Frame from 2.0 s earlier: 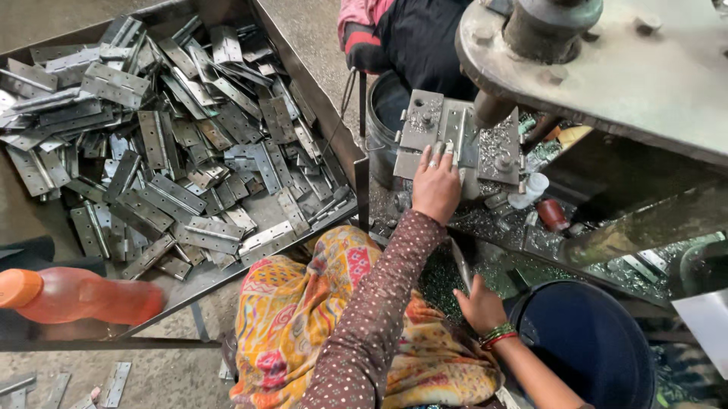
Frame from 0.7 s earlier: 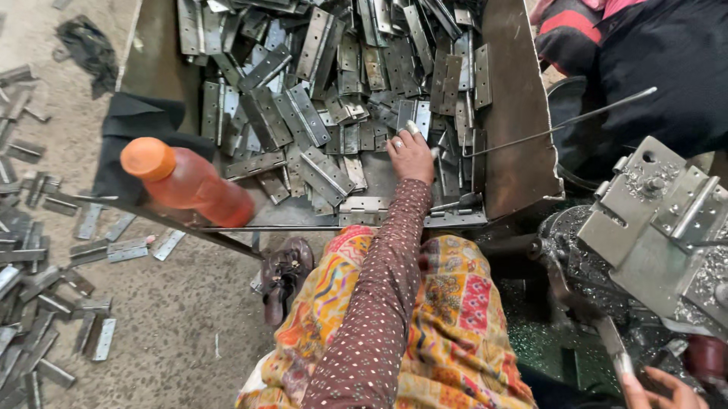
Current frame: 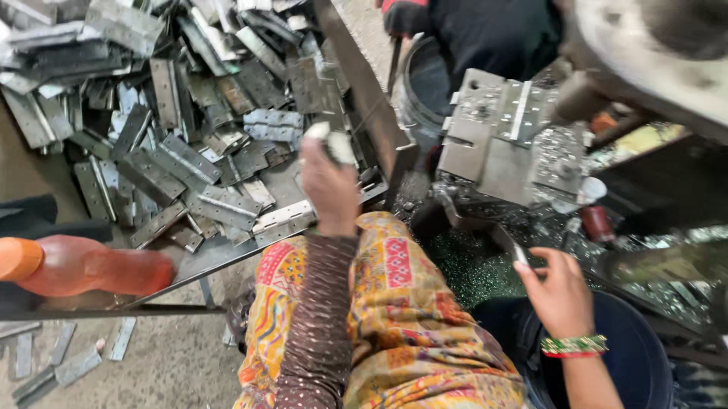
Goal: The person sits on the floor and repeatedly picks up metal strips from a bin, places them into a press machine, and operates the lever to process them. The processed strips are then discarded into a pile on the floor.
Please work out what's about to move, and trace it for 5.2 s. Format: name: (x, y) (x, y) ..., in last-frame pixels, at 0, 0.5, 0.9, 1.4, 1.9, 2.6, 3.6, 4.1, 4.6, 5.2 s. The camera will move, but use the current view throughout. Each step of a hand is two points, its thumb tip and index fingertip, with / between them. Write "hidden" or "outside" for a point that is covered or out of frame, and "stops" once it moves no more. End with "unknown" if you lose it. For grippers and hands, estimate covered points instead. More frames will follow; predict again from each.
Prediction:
metal press lever: (512, 249) (514, 251) (512, 250) (500, 253) (498, 258) (506, 244) (529, 264) (529, 264) (504, 253) (495, 253)
steel hinge: (333, 142) (510, 172) (512, 156) (515, 158) (517, 139) (516, 112) (552, 202) (497, 146) (517, 156) (515, 137)
left hand: (340, 157)/(321, 140) (500, 198)/(473, 171) (495, 188)/(489, 177) (501, 182)/(493, 168) (496, 176)/(492, 169) (506, 153)/(497, 150) (545, 203)/(542, 199) (473, 163)/(466, 144) (504, 181)/(498, 164) (514, 164)/(502, 148)
right hand: (521, 262)/(537, 250) (511, 262)/(527, 252) (508, 263)/(525, 250) (498, 278)/(519, 269) (487, 281)/(511, 273) (495, 274)/(524, 266) (565, 249)/(594, 238) (554, 251)/(579, 240) (504, 277)/(524, 260) (491, 276)/(514, 265)

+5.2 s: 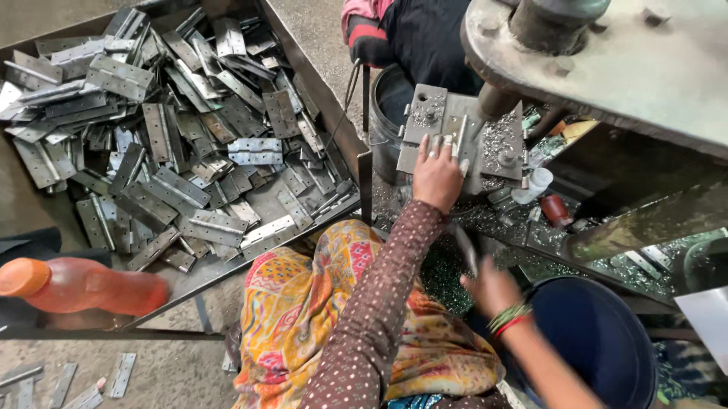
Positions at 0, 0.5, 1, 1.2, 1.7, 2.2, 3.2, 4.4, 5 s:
metal press lever: (466, 250) (475, 240) (476, 239) (463, 267) (493, 250) (524, 258) (470, 236) (471, 258) (465, 260)
steel hinge: (460, 139) (461, 126) (461, 118) (460, 118) (459, 126) (459, 126) (459, 126) hidden hidden
steel hinge: (255, 151) (255, 151) (255, 151) (255, 151) (255, 151) (271, 163) (448, 165) (456, 145) (456, 141)
left hand: (464, 163)/(452, 150) (463, 158)/(455, 159) (455, 159)/(453, 158) (455, 153)/(452, 153) (344, 180)/(333, 170) (264, 152)/(265, 144) (457, 201)/(454, 174) (450, 171)/(447, 157) (450, 169)/(447, 160)
right hand: (465, 272)/(486, 260) (467, 267)/(492, 261) (469, 266)/(496, 259) (458, 283)/(478, 281) (506, 260)/(529, 247) (540, 266)/(561, 255) (477, 245)/(491, 233) (465, 278)/(488, 275) (457, 286)/(476, 279)

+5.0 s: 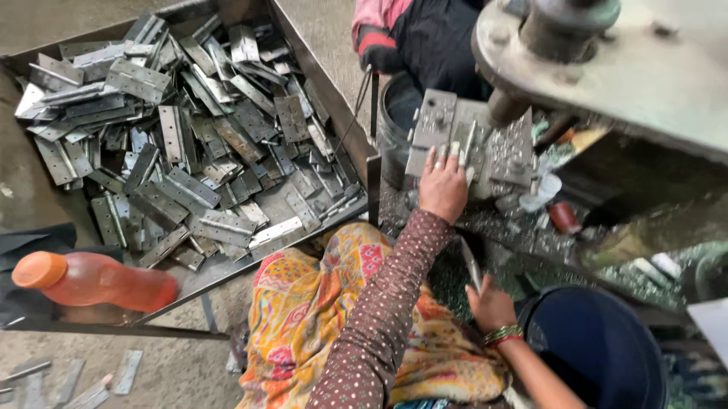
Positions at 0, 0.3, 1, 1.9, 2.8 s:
metal press lever: (472, 266) (482, 241) (475, 268) (490, 256) (482, 246)
steel hinge: (466, 145) (469, 131) (475, 118) (481, 179) (479, 159)
left hand: (460, 174)/(457, 165) (466, 166)/(462, 156) (470, 147)/(466, 149) (495, 182)/(491, 179) (465, 171)/(463, 166)
right hand: (463, 292)/(482, 284) (477, 268)/(502, 262) (469, 287)/(489, 277) (517, 235)/(557, 221) (477, 266)/(502, 248)

